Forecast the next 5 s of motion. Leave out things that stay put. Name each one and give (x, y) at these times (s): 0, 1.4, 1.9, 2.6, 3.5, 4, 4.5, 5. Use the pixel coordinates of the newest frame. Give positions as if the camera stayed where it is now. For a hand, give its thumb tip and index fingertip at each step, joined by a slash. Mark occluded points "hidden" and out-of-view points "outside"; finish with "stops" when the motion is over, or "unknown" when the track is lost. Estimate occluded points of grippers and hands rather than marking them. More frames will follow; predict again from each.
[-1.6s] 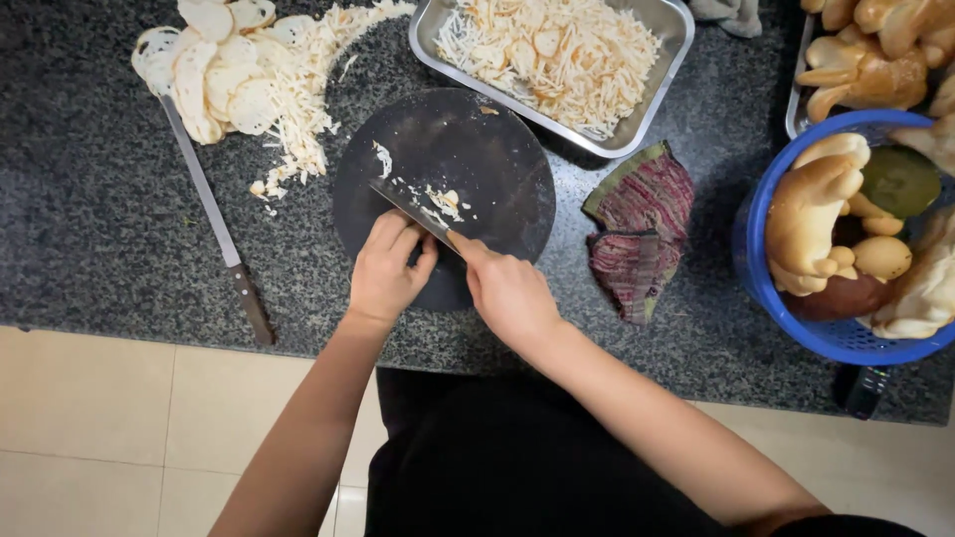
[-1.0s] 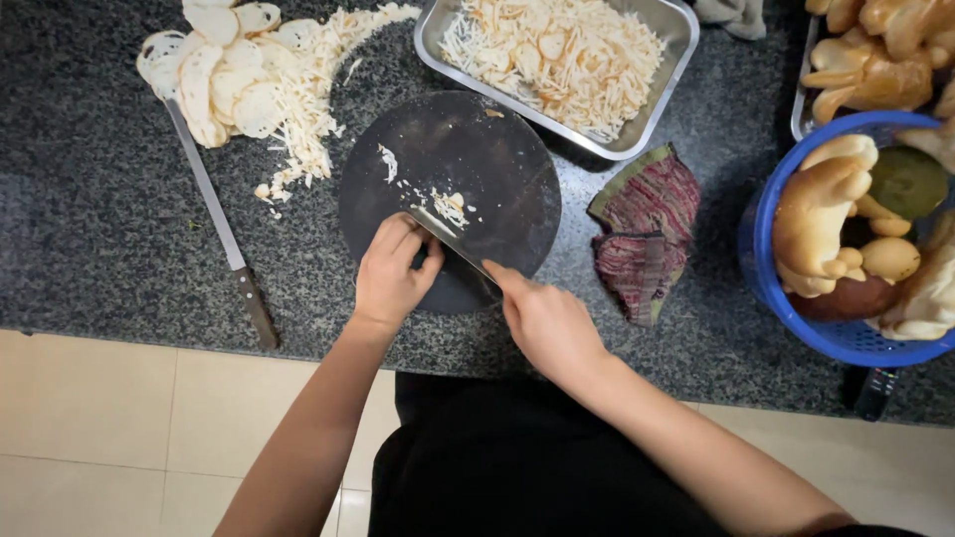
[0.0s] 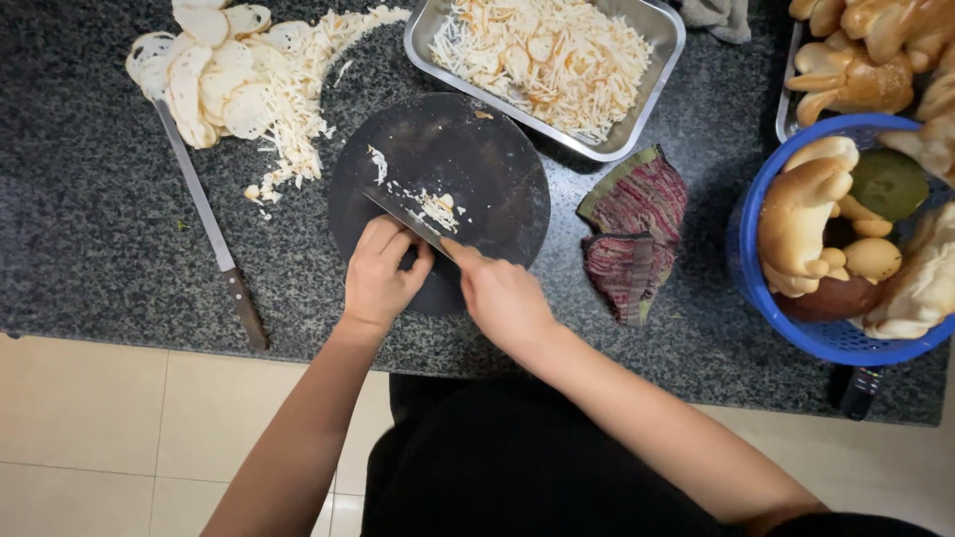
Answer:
steel cleaver with black handle: (425, 234) (454, 260) (427, 238) (420, 239) (420, 238) (447, 265) (427, 244) (433, 253)
left hand: (422, 244)/(419, 230) (415, 243)/(413, 233) (416, 244)/(412, 234) (418, 248)/(412, 235) (416, 246)/(410, 235) (420, 248)/(407, 241) stops
right hand: (469, 275)/(448, 238) (501, 305)/(481, 268) (471, 277)/(450, 241) (465, 277)/(444, 243) (465, 279)/(445, 243) (498, 313)/(477, 273) (473, 283)/(454, 249) (482, 294)/(461, 254)

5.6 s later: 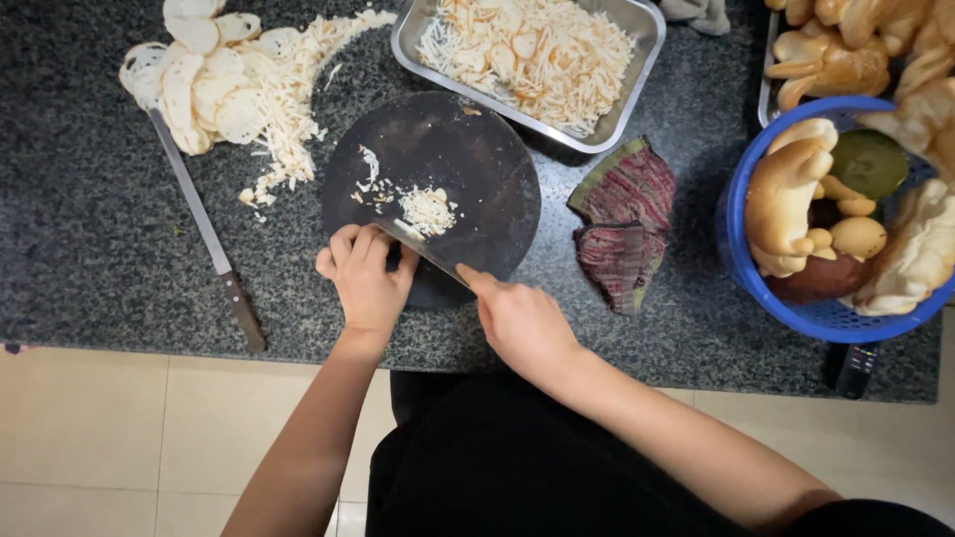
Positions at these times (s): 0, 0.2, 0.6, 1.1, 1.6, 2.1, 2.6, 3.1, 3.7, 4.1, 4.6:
steel cleaver with black handle: (434, 258) (427, 252) (423, 244) (410, 242) (431, 251) (402, 233) (428, 250) (400, 232) (419, 240) (395, 224) (437, 202)
left hand: (407, 245)/(393, 237) (408, 244)/(395, 238) (407, 243)/(396, 238) (408, 247)/(395, 238) (406, 245)/(397, 243) (405, 245)/(396, 240) (411, 246)/(398, 240) (406, 247)/(397, 242) (396, 238)/(390, 229) (392, 239)/(385, 233) (389, 234)/(387, 228)
right hand: (484, 300)/(463, 264) (475, 292)/(451, 255) (472, 281)/(450, 253) (456, 281)/(435, 246) (481, 293)/(460, 256) (448, 266)/(426, 235) (477, 294)/(457, 260) (448, 265)/(425, 235) (459, 273)/(442, 246) (431, 255)/(412, 227) (470, 246)/(456, 216)

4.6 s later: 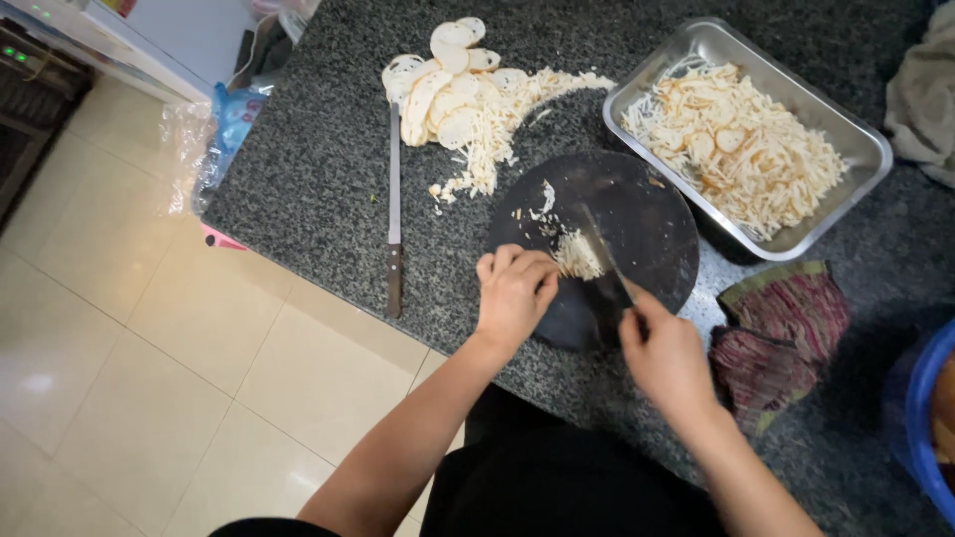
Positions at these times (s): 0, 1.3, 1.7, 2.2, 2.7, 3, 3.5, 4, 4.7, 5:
steel cleaver with black handle: (610, 265) (599, 242) (661, 282) (682, 321) (581, 301) (583, 295) (756, 220) (896, 213) (851, 260) (850, 259)
small heap of chopped bread shreds: (579, 255) (584, 269) (591, 277) (591, 277) (564, 271) (568, 270) (760, 164) hidden hidden hidden
left hand: (552, 277)/(553, 272) (548, 270)/(522, 222) (550, 277)/(534, 226) (542, 259)/(515, 211) (582, 295)/(541, 242) (587, 296)/(544, 242) (773, 200)/(731, 121) (734, 148)/(746, 142) (765, 148)/(761, 144) (749, 154)/(761, 130)
right hand: (628, 316)/(622, 283) (647, 277)/(612, 241) (701, 329)/(683, 287) (692, 343)/(687, 360) (585, 329)/(586, 353) (585, 329)/(579, 353) (735, 263)/(723, 274) (875, 266)/(871, 257) (837, 307)/(834, 293) (836, 307)/(833, 293)

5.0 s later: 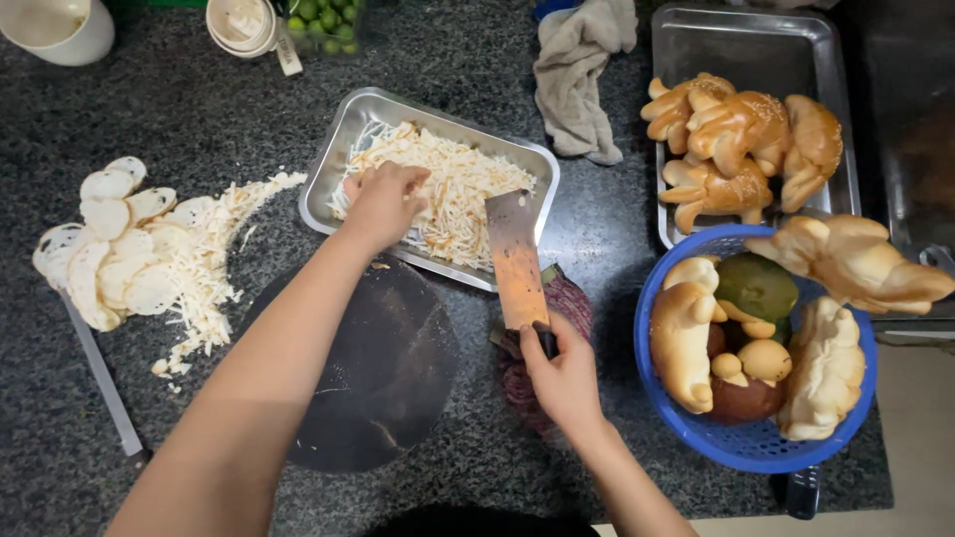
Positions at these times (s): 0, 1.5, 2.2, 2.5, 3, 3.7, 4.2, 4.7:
steel cleaver with black handle: (519, 280) (512, 282) (512, 284) (514, 285) (511, 285) (513, 289) (510, 290) (505, 294)
left hand: (425, 206)/(426, 181) (402, 166)/(391, 164) (422, 192)/(412, 171) (405, 184)/(397, 155) (401, 192)/(391, 175) (385, 173)/(394, 174) (414, 192)/(404, 185) (380, 191)/(376, 190)

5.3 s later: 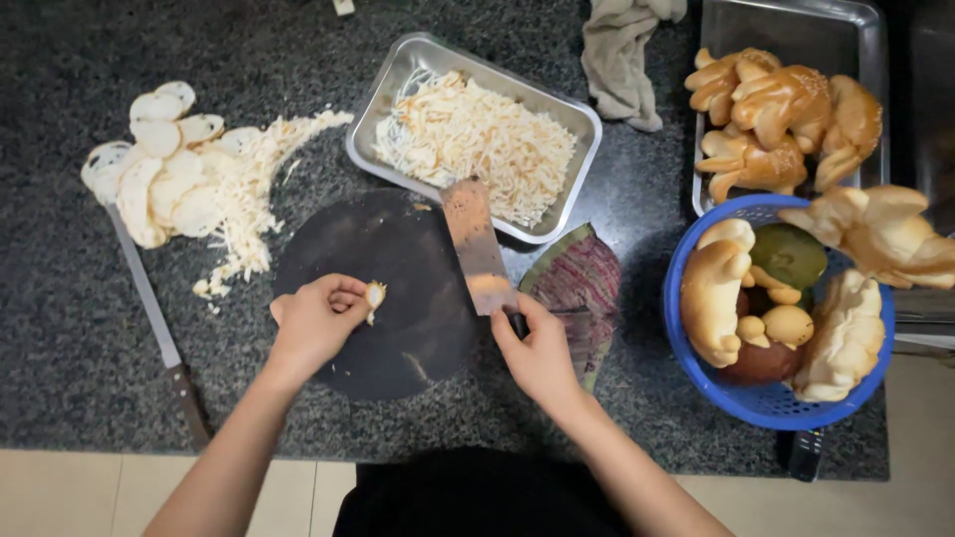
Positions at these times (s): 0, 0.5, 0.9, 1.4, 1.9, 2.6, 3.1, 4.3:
steel cleaver with black handle: (482, 265) (435, 303) (412, 343) (411, 341) (398, 323) (384, 338) (372, 324) (393, 346)
small crusty bread piece: (375, 297) (364, 300) (356, 305) (354, 302) (360, 301) (374, 304) stops
left hand: (370, 304)/(367, 295) (363, 305)/(350, 295) (353, 309)/(345, 294) (355, 307)/(344, 296) (360, 310)/(358, 306) (363, 321)/(363, 318) (368, 322)/(364, 317) (369, 321)/(359, 323)
right hand: (496, 313)/(494, 303) (454, 351)/(453, 337) (435, 385)/(436, 373) (432, 385)/(437, 377) (426, 375)/(417, 332) (423, 395)/(415, 349) (410, 375)/(399, 335) (436, 394)/(423, 355)

